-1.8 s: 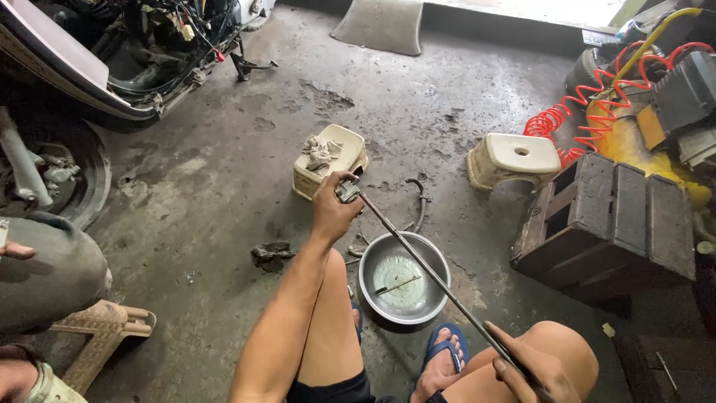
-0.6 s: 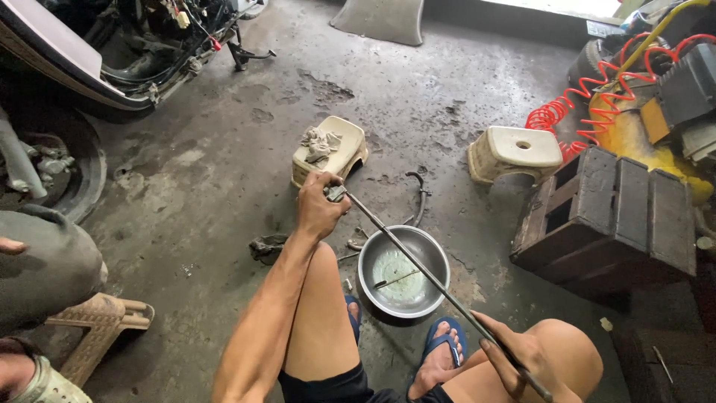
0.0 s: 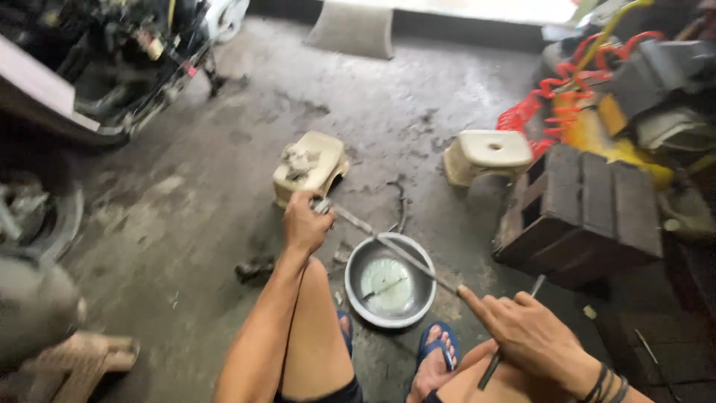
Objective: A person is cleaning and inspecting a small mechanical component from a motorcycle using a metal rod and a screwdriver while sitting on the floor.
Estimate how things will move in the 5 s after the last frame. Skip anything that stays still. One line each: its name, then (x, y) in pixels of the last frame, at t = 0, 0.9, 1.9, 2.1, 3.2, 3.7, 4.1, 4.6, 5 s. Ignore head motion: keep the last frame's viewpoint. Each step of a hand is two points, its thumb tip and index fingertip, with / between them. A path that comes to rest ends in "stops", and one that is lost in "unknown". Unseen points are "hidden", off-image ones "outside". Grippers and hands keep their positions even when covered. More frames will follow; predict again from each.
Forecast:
small gray metal carburetor: (320, 206) (325, 206) (321, 198) (317, 194) (336, 197) (340, 199) (342, 198) (338, 194) (370, 206)
long metal T-handle wrench: (423, 269) (428, 236) (421, 209) (416, 206) (434, 217) (437, 222) (438, 224) (438, 220) (415, 218)
left hand: (332, 211)/(323, 196) (336, 211)/(326, 200) (334, 202)/(321, 193) (331, 197)/(316, 189) (350, 199)/(337, 187) (355, 192)/(347, 186) (356, 191)/(348, 185) (349, 187)/(342, 183) (386, 203)/(376, 195)
right hand: (494, 326)/(462, 290) (457, 247)/(459, 253) (445, 218)/(454, 213) (438, 216)/(444, 210) (426, 224)/(431, 216) (425, 221)/(427, 219) (422, 218)/(423, 218) (416, 221)/(426, 217) (390, 213)/(394, 205)

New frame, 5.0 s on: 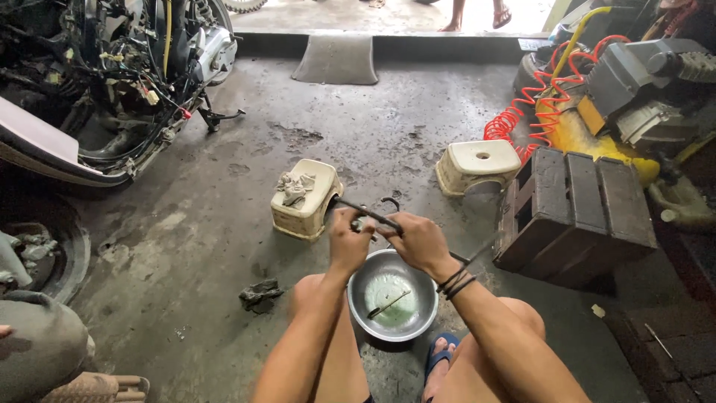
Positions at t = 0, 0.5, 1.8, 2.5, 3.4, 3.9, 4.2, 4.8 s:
small gray metal carburetor: (359, 225) (367, 227) (375, 228) (377, 228) (359, 228) (376, 225) (369, 226) (369, 227)
long metal T-handle wrench: (403, 232) (402, 231) (409, 230) (410, 230) (419, 233) (410, 234) (411, 233) (417, 229)
left hand: (374, 220)/(364, 213) (377, 221)/(374, 216) (377, 221)/(378, 216) (378, 222)/(380, 217) (359, 214)/(364, 213) (368, 213)/(374, 207) (353, 201)/(372, 209) (362, 207)/(375, 207)
right hand: (378, 230)/(382, 222) (383, 227)/(385, 227) (389, 224)/(389, 227) (389, 223)/(388, 229) (394, 233)/(402, 224) (383, 234)/(389, 227) (380, 231)/(387, 229) (388, 224)/(388, 222)

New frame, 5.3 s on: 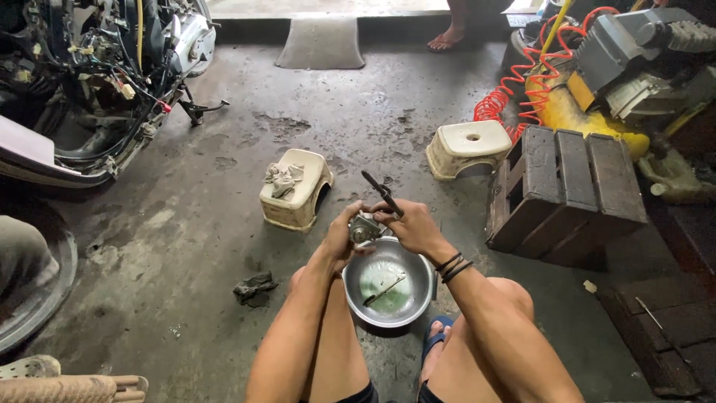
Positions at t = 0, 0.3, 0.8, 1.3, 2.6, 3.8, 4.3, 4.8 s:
small gray metal carburetor: (364, 228) (358, 226) (340, 213) (337, 217) (305, 182) (299, 203) stops
long metal T-handle wrench: (403, 219) (410, 208) (538, 190) (523, 212) (432, 238) (389, 296) stops
left hand: (360, 202)/(374, 209) (357, 205)/(369, 204) (323, 195)/(341, 193) (332, 199)/(334, 193) (283, 171)/(313, 164) (287, 190)/(298, 200) stops
right hand: (373, 214)/(373, 209) (380, 196)/(384, 202) (512, 179)/(485, 186) (498, 271)/(497, 264) (466, 321)/(465, 279) (439, 355)/(423, 330) (443, 355)/(428, 330) (446, 356)/(427, 333)

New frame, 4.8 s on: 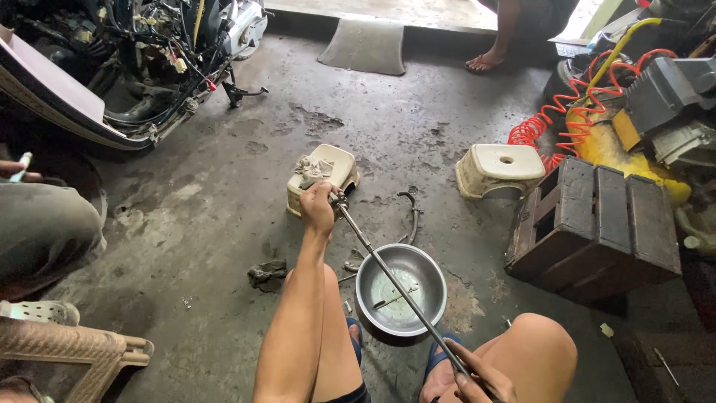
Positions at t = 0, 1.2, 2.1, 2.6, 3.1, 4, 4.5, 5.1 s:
small gray metal carburetor: (335, 199) (346, 209) (350, 210) (349, 205) (352, 208) (337, 196) (351, 198) (370, 206)
long metal T-handle wrench: (412, 303) (424, 303) (432, 295) (433, 291) (441, 292) (451, 233) (447, 225) (464, 233)
left hand: (328, 185)/(338, 196) (343, 194)/(345, 207) (348, 194)/(344, 206) (352, 194)/(346, 207) (356, 196)/(352, 207) (344, 189)/(343, 191) (361, 188)/(351, 195) (385, 198)/(372, 201)
right hand: (461, 373)/(443, 346) (489, 363)/(466, 340) (506, 358)/(474, 339) (501, 352)/(476, 333) (511, 353)/(491, 325) (488, 244)/(489, 247) (471, 240)/(477, 227) (470, 242)/(476, 233)

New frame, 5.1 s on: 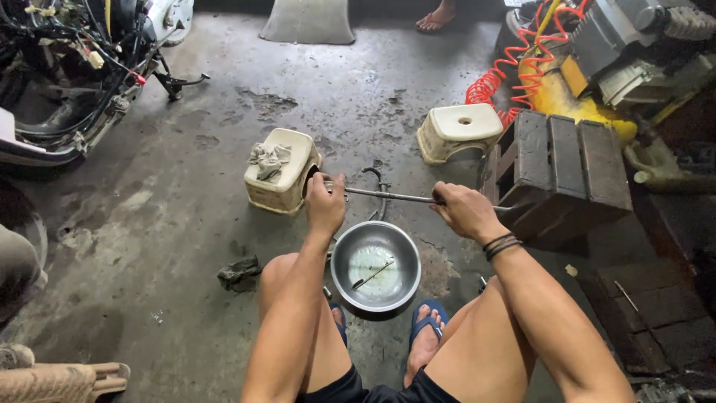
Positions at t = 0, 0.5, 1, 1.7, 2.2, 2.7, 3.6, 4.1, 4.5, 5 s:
small gray metal carburetor: (329, 187) (330, 189) (340, 191) (345, 191) (363, 199) (371, 204) stops
long metal T-handle wrench: (427, 200) (430, 198) (437, 204) (445, 209) (436, 206) (406, 205) stops
left hand: (343, 176)/(330, 181) (340, 176)/(330, 181) (345, 177)/(339, 183) (354, 180)/(347, 185) (365, 180)/(366, 187) (370, 187)/(371, 192) stops
right hand: (434, 208)/(439, 199) (421, 201)/(427, 199) (418, 208)/(426, 199) (411, 206)/(420, 207) (393, 197)/(404, 194) (381, 202)/(387, 195) (377, 204)/(387, 200) (378, 205)/(388, 195) (378, 204)/(384, 200) (379, 200)/(386, 201)

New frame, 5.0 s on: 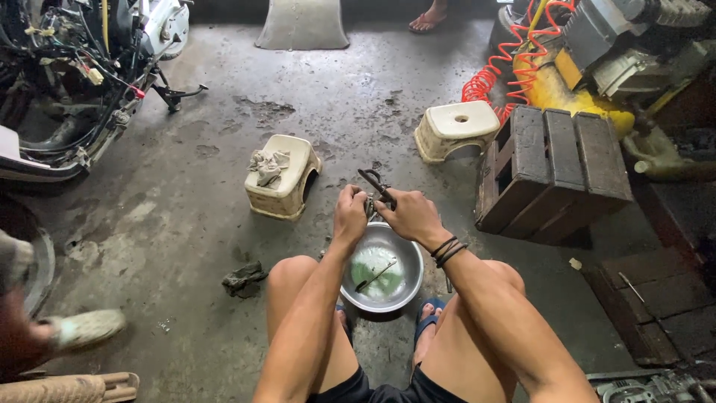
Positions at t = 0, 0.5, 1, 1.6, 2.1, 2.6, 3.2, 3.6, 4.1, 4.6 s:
small gray metal carburetor: (369, 207) (367, 205) (344, 197) (336, 200) (336, 202) (307, 201) (246, 170) (333, 208) (272, 168) (294, 194)
long metal T-handle wrench: (402, 210) (401, 210) (409, 207) (481, 170) (531, 195) (485, 206) (459, 206) (460, 192) (406, 234) (394, 255)
left hand: (366, 194)/(367, 197) (363, 192)/(365, 195) (330, 177)/(339, 182) (322, 175)/(329, 182) (324, 183)/(332, 180) (294, 176)/(304, 182) (216, 152)/(255, 149) (317, 184)/(330, 186) (251, 153)/(264, 144) (272, 175)/(279, 173)
right hand: (376, 204)/(384, 204) (375, 204)/(381, 203) (379, 204)/(392, 193) (457, 135)/(450, 155) (505, 180)/(492, 206) (486, 238)/(478, 229) (460, 222)/(447, 217) (465, 217)/(466, 196) (423, 253)/(410, 229) (418, 281)/(410, 264)

